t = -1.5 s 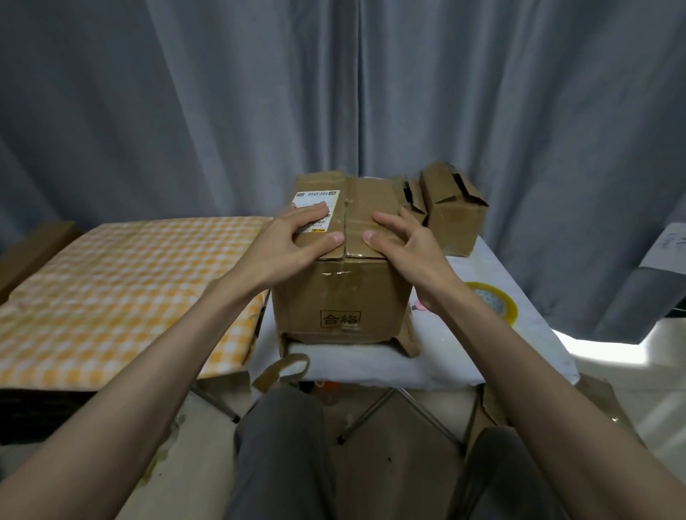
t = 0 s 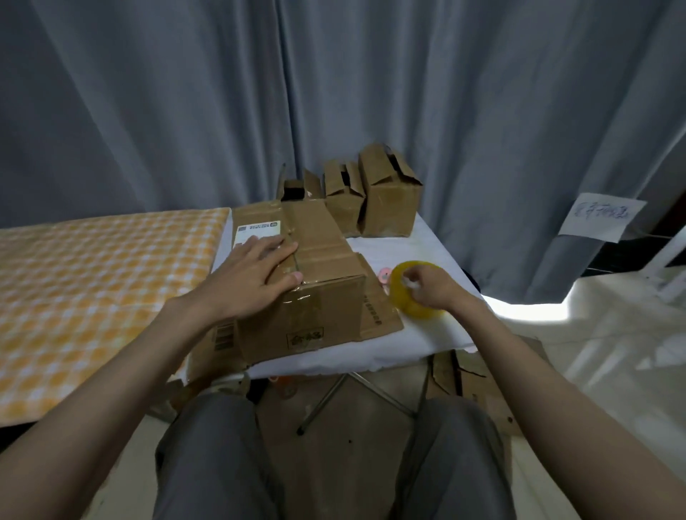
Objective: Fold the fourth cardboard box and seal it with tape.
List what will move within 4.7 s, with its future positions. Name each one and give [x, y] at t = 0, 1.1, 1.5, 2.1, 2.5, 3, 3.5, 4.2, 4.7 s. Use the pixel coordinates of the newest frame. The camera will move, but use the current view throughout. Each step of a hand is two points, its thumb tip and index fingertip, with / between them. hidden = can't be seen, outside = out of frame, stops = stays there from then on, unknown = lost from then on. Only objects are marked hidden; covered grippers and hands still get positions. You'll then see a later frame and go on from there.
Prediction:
large cardboard box with shipping label: [300, 284] [296, 287] [286, 281] [283, 278] [287, 281] [282, 285] [277, 282] [299, 291] [289, 286]
yellow packing tape roll: [416, 289] [314, 200] [304, 196] [295, 188] [279, 190] [243, 195] [270, 212] [264, 170] [290, 183]
left hand: [301, 272]/[296, 240] [296, 245]/[292, 250] [269, 197]/[276, 171] [296, 183]/[296, 180] [265, 183]/[270, 185] [230, 182]/[234, 181] [244, 203]/[248, 204] [243, 196]/[251, 196] [267, 171]/[268, 176]
right hand: [405, 288]/[403, 279] [336, 250]/[333, 221] [335, 246]/[330, 218] [333, 239]/[332, 214] [311, 221]/[318, 203] [268, 192]/[284, 208] [284, 245]/[311, 228] [281, 197]/[305, 191] [314, 217]/[337, 197]

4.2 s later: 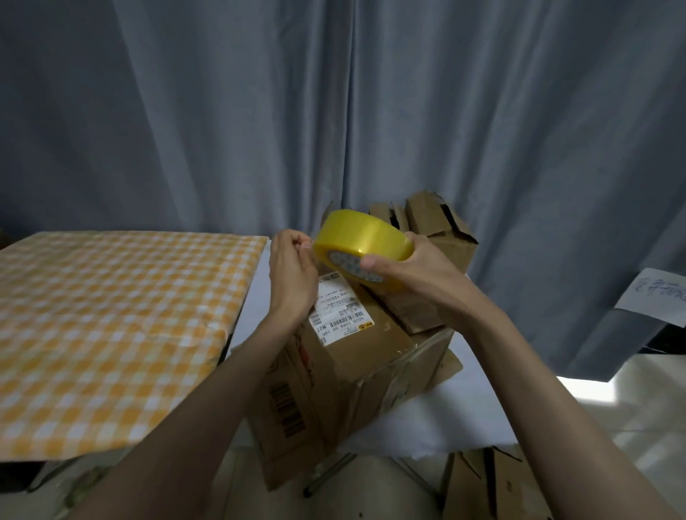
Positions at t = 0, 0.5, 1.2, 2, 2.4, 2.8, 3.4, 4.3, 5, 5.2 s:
large cardboard box with shipping label: [348, 359] [335, 348] [335, 348] [335, 348] [331, 344] [332, 346] [330, 348] [329, 343] [338, 345] [336, 340]
yellow packing tape roll: [362, 250] [384, 259] [388, 260] [380, 261] [379, 263] [379, 264] [375, 263] [370, 258] [412, 281] [404, 279]
left hand: [299, 242]/[308, 243] [327, 218]/[328, 224] [323, 222]/[326, 228] [316, 229]/[319, 234] [313, 240]/[312, 243] [311, 248]/[305, 249] [312, 248]/[321, 250] [324, 273]/[344, 258] [337, 292]/[349, 267] [344, 297]/[353, 268]
right hand: [354, 262]/[374, 252] [377, 279]/[404, 259] [379, 259]/[397, 253] [371, 273]/[396, 259] [370, 272]/[390, 254] [371, 275]/[388, 255] [370, 276]/[388, 255] [367, 271]/[383, 260] [407, 299]/[427, 282] [398, 289]/[424, 275]

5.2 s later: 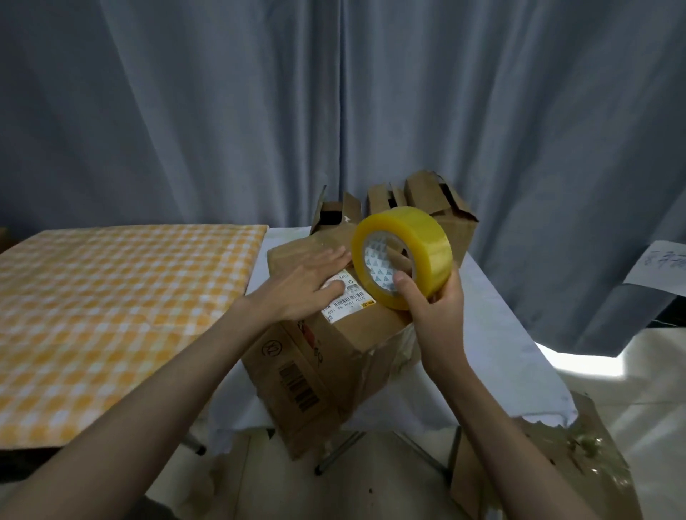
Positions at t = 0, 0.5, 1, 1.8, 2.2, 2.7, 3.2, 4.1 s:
large cardboard box with shipping label: [334, 322] [333, 320] [337, 317] [344, 315] [342, 299] [355, 298] stops
yellow packing tape roll: [401, 258] [404, 259] [456, 331] [424, 364] [414, 338] [429, 357] [423, 354] [423, 354]
small pink box cutter: hidden hidden hidden [441, 293] [441, 293] [441, 293] [441, 293] [453, 302]
left hand: [342, 280]/[350, 251] [335, 275]/[352, 248] [335, 274]/[355, 251] [345, 270]/[353, 244] [400, 275]/[367, 241] [396, 280]/[370, 248] [395, 280]/[371, 248] [406, 298]/[370, 251]
right hand: [393, 268]/[420, 252] [396, 272]/[416, 248] [452, 329]/[473, 307] [424, 372]/[446, 350] [413, 343]/[435, 319] [434, 364]/[451, 345] [465, 296]/[446, 303] [454, 306]/[447, 316]

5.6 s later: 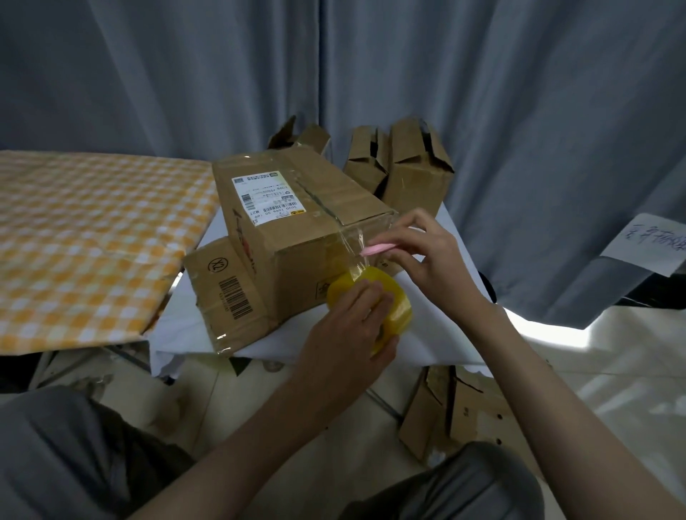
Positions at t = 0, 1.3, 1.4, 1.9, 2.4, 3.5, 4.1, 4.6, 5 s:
yellow packing tape roll: [370, 307] [373, 306] [373, 306] [388, 321] [386, 314] [393, 298] [418, 310] [434, 314] [459, 282]
small pink box cutter: [378, 249] [402, 274] [407, 286] stops
left hand: [394, 331]/[388, 297] [394, 338]/[391, 301] [398, 340]/[393, 302] [390, 297]/[380, 281] [406, 305]/[389, 266] [359, 287]/[378, 264] [387, 264]/[403, 245] [413, 271]/[421, 253] [396, 242]/[397, 226]
right hand: [385, 246]/[370, 238] [394, 270]/[400, 276] [397, 286]/[397, 292] [397, 312]/[382, 298] [388, 327]/[381, 308] [377, 311]/[389, 298] [418, 302]/[426, 282] [435, 306]/[437, 290] [460, 277]/[465, 260]

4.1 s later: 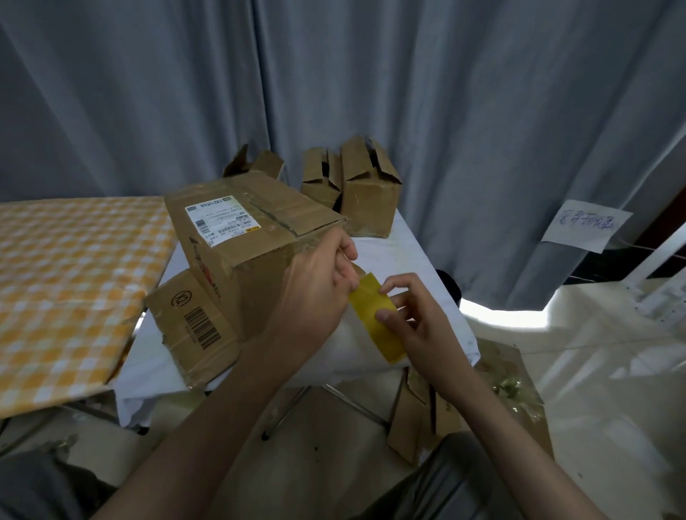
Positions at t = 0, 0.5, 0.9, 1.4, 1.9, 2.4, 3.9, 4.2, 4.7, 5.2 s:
large cardboard box with shipping label: [249, 266] [249, 266] [249, 266] [249, 257] [249, 256] [252, 262] [240, 269] [236, 266] [229, 276] [217, 279]
yellow packing tape roll: [377, 317] [392, 319] [413, 286] [404, 276] [401, 273] stops
left hand: [345, 279]/[355, 259] [370, 282]/[374, 265] [350, 258]/[349, 243] [286, 233]/[289, 228] [299, 228]/[295, 234] [302, 233]/[296, 241] [255, 198]/[236, 180] [258, 199]/[224, 191] [221, 204]/[169, 196] [261, 276]/[258, 208]
right hand: [378, 310]/[382, 291] [393, 311]/[393, 296] [415, 281]/[416, 265] [384, 291]/[385, 271] [317, 249]/[312, 255] [302, 270]/[316, 267] [295, 262]/[288, 245] [297, 262]/[286, 244] [323, 239]/[309, 213] [397, 290]/[397, 269]

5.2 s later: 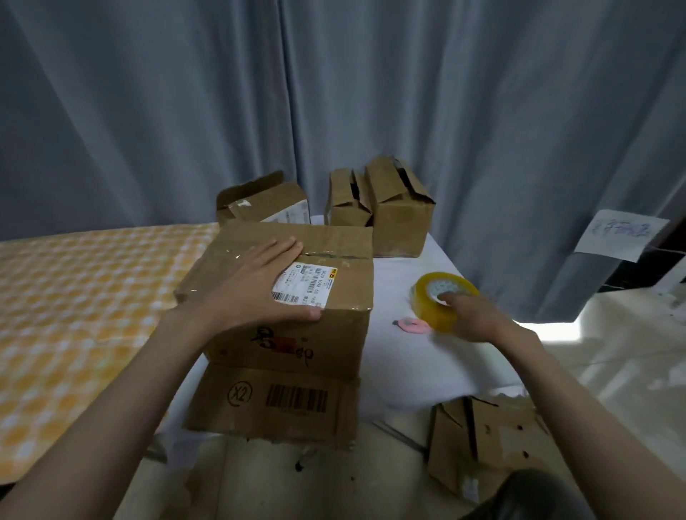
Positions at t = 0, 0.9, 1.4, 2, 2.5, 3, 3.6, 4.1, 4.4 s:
large cardboard box with shipping label: [281, 322] [343, 343] stops
yellow packing tape roll: [445, 300] [472, 275] [497, 300] [500, 382] [435, 376] [430, 359] [427, 362] [451, 350] [456, 349]
left hand: [317, 312]/[303, 240] [413, 249]/[415, 222] [448, 268]/[448, 264] [416, 207]/[419, 213] [364, 197]/[366, 200] [362, 210]/[363, 211] stops
right hand: [443, 315]/[439, 293] [477, 306]/[471, 281] [497, 325]/[485, 297] [495, 314]/[489, 339] [431, 339]/[424, 350] [433, 321]/[422, 325] [423, 327]/[417, 328] [460, 309]/[456, 317] [463, 306]/[456, 313]

